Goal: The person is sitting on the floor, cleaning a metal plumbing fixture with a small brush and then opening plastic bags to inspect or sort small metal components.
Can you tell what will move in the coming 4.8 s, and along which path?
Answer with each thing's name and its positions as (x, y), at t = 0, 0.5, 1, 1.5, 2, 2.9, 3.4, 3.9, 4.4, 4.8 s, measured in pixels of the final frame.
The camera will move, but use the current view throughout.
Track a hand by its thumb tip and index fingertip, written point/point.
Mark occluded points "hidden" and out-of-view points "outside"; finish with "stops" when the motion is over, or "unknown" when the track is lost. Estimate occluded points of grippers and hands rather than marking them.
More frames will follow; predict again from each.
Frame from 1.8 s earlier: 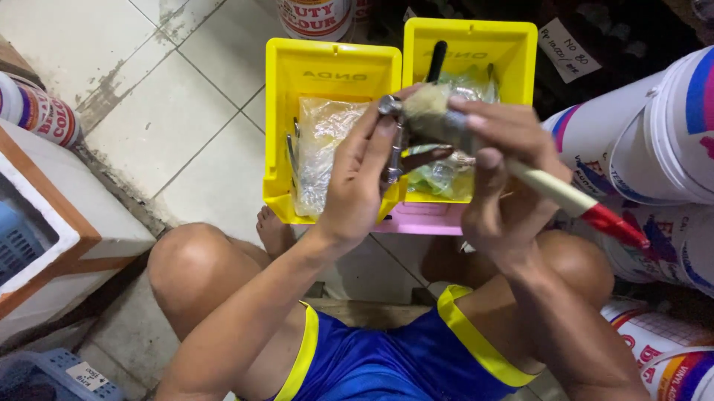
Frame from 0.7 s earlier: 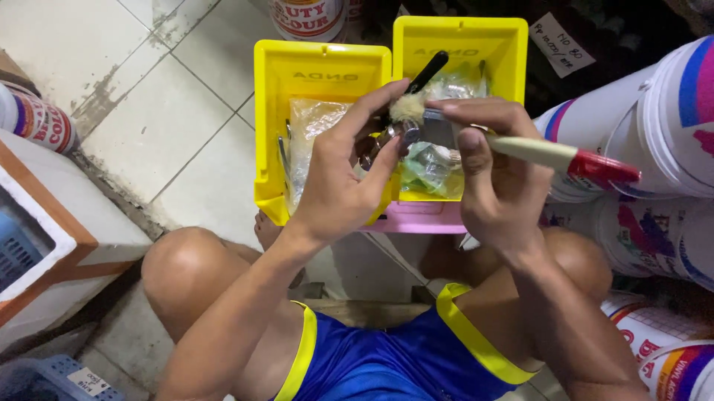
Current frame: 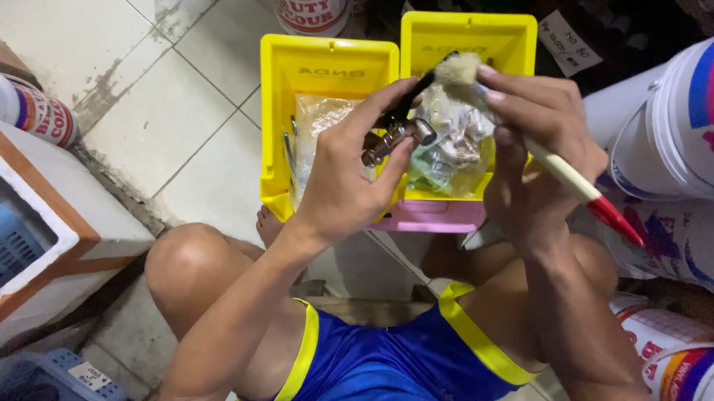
chrome faucet with black lever: (397, 131) (391, 139) (392, 140) (371, 133) (364, 101) (362, 128) (365, 107) (365, 95) (372, 103) (361, 95)
paintbrush with red-tipped cream handle: (538, 153) (499, 164) (513, 153) (479, 189) (460, 171) (483, 168) (446, 187) (435, 185) (450, 168) (439, 183)
left hand: (410, 150)/(414, 80) (392, 160)/(414, 97) (392, 162)/(417, 99) (386, 156)/(405, 87) (371, 125)/(373, 50) (380, 146)/(396, 79) (363, 118)/(362, 55) (346, 92)/(345, 49) (372, 113)/(365, 69) (346, 90)/(356, 62)
right hand: (488, 120)/(487, 102) (441, 156)/(432, 143) (471, 151)/(455, 147) (450, 206)/(431, 189) (440, 177)/(431, 137) (427, 166)/(434, 158) (418, 190)/(416, 184) (416, 197)/(391, 178) (432, 174)/(408, 149) (419, 183)/(397, 171)

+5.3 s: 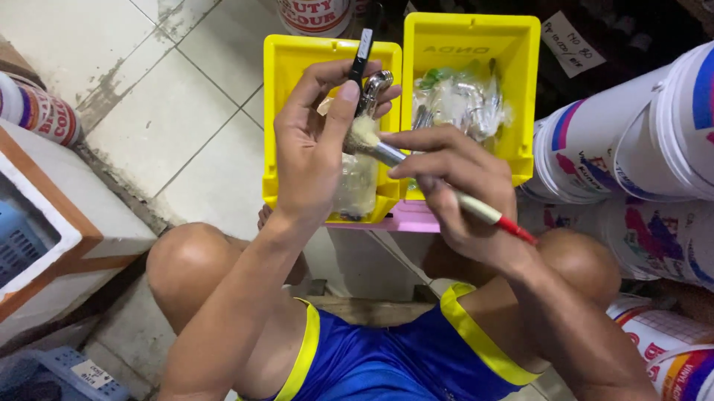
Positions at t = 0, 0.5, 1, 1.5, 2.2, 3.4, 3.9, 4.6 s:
chrome faucet with black lever: (365, 98) (367, 97) (382, 107) (390, 103) (373, 99) (395, 101) (395, 102) (402, 85)
paintbrush with red-tipped cream handle: (437, 183) (449, 178) (501, 151) (505, 150) (481, 162) (510, 160) (509, 177) (519, 163)
left hand: (353, 94)/(361, 71) (359, 95)/(366, 69) (377, 105)/(383, 71) (383, 110)/(387, 76) (369, 103)/(379, 70) (392, 122)/(404, 71) (396, 122)/(412, 63) (398, 99)/(423, 47)
right hand: (422, 185)/(396, 179) (414, 177)/(404, 168) (477, 139)/(460, 127) (494, 135)/(471, 118) (451, 148)/(438, 139) (495, 123)/(456, 131) (501, 146)/(455, 150) (511, 123)/(470, 136)

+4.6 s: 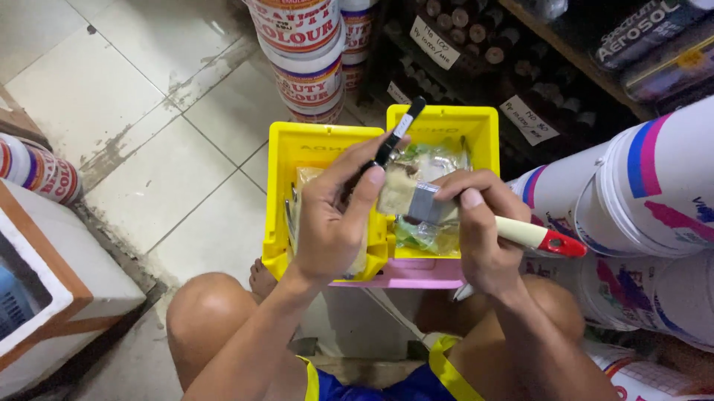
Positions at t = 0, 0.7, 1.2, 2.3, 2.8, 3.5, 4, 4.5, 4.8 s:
chrome faucet with black lever: (383, 163) (395, 202) (388, 195) (394, 205) (370, 191) (375, 198) (365, 196) (369, 190) (384, 181)
paintbrush with red-tipped cream handle: (480, 221) (514, 220) (505, 219) (491, 219) (584, 223) (466, 256) (459, 273) (456, 267) (463, 262)
left hand: (380, 173)/(398, 135) (402, 222)/(416, 152) (391, 214)/(397, 184) (388, 226)/(404, 188) (377, 206)/(378, 170) (381, 210)/(386, 188) (372, 206)/(374, 183) (373, 203)/(369, 185) (387, 194)/(381, 191)
right hand: (471, 190)/(440, 197) (519, 197)/(492, 191) (493, 204)/(477, 174) (490, 202)/(477, 196) (578, 219)/(593, 180) (445, 253)/(448, 232) (426, 267)/(428, 249) (420, 266)/(414, 242) (430, 247)/(427, 231)

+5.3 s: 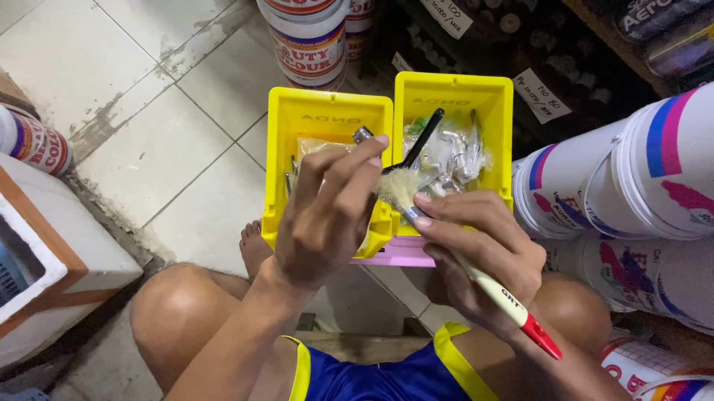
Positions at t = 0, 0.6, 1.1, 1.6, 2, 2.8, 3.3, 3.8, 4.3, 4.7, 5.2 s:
chrome faucet with black lever: (386, 167) (380, 165) (403, 159) (405, 157) (415, 157) (307, 90) (328, 104) (449, 156) (510, 148) (426, 227) (433, 191)
paintbrush with red-tipped cream handle: (466, 263) (469, 250) (524, 226) (518, 219) (526, 204) (505, 139) (408, 166) stops
clear plastic bag: (316, 153) (316, 153) (316, 153) (316, 153) (316, 153) (316, 153) (316, 153) (316, 153) (316, 153) (338, 158) (355, 146)
left hand: (379, 174)/(375, 169) (383, 190)/(391, 138) (395, 198)/(395, 118) (387, 206)/(396, 123) (401, 208)/(406, 128) (315, 144)/(273, 64) (341, 159)/(296, 75) (426, 202)/(447, 175) (331, 193)/(327, 186) (317, 154)/(316, 155) (380, 171)/(379, 176)
right hand: (422, 249)/(419, 227) (433, 236)/(426, 225) (526, 226)/(502, 191) (511, 220)/(497, 197) (516, 198)/(509, 178) (506, 141)/(511, 127) (443, 209)/(420, 147) (441, 175)/(437, 123) (524, 153)/(528, 97) (459, 208)/(442, 163) (435, 196)/(437, 176)

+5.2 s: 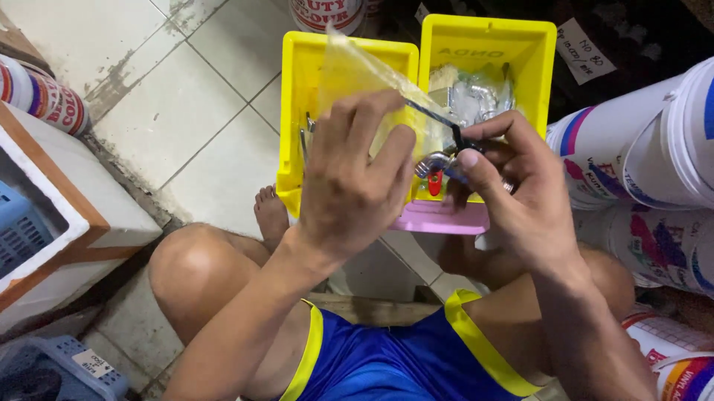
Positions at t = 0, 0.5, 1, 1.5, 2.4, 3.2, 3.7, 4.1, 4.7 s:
chrome faucet with black lever: (460, 158) (473, 150) (451, 151) (460, 115) (478, 185) (471, 146) (487, 133) (468, 158) (479, 192)
clear plastic bag: (379, 95) (398, 170) (393, 187) (423, 182) (464, 175) (454, 124) (504, 102) (485, 125) (481, 165)
left hand: (402, 134)/(401, 139) (388, 162)/(423, 136) (407, 173)/(420, 141) (400, 153)/(404, 116) (444, 220)/(452, 144) (432, 191)/(431, 119) (422, 172)/(411, 114) (420, 159)/(439, 144) (448, 216)/(456, 176)
right hand: (462, 163)/(465, 141) (461, 168)/(482, 123) (459, 174)/(507, 119) (495, 157)/(507, 145) (536, 157)/(553, 143) (477, 168)/(524, 74) (509, 155)/(557, 103) (522, 153)/(534, 134) (534, 159)/(544, 141)

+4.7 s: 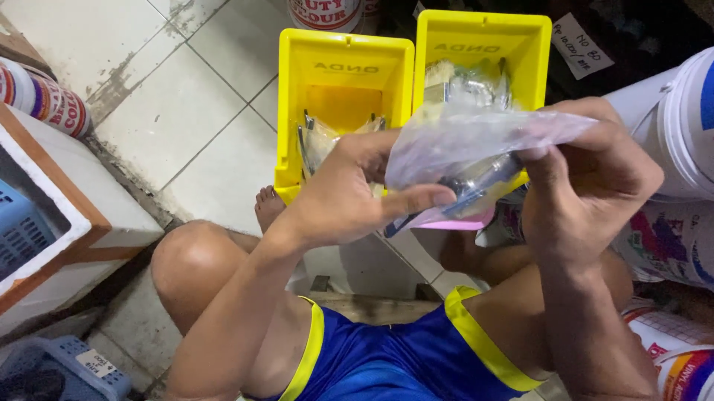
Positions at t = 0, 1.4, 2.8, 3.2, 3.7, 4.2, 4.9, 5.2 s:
chrome faucet with black lever: (474, 184) (339, 88) (392, 141) (399, 150) (409, 156) (404, 164) (399, 186) (404, 188)
clear plastic bag: (474, 156) (322, 90) (388, 122) (394, 135) (398, 140) (399, 152) (413, 183) (418, 188)
slim black pen-like tool: hidden hidden (519, 117) (495, 143) (540, 112) (480, 155) (466, 179) hidden
left hand: (443, 208)/(451, 168) (337, 103)/(318, 68) (403, 164)/(396, 122) (410, 173)/(407, 145) (414, 178)/(411, 156) (411, 184)/(417, 159) (398, 199)/(404, 164) (401, 202)/(408, 179)
right hand: (528, 150)/(538, 132) (419, 217)/(411, 202) (522, 131)/(543, 96) (472, 159)/(480, 130) (541, 125)/(573, 92) (456, 177)/(461, 149) (483, 206)/(488, 191) (486, 180)/(452, 163)

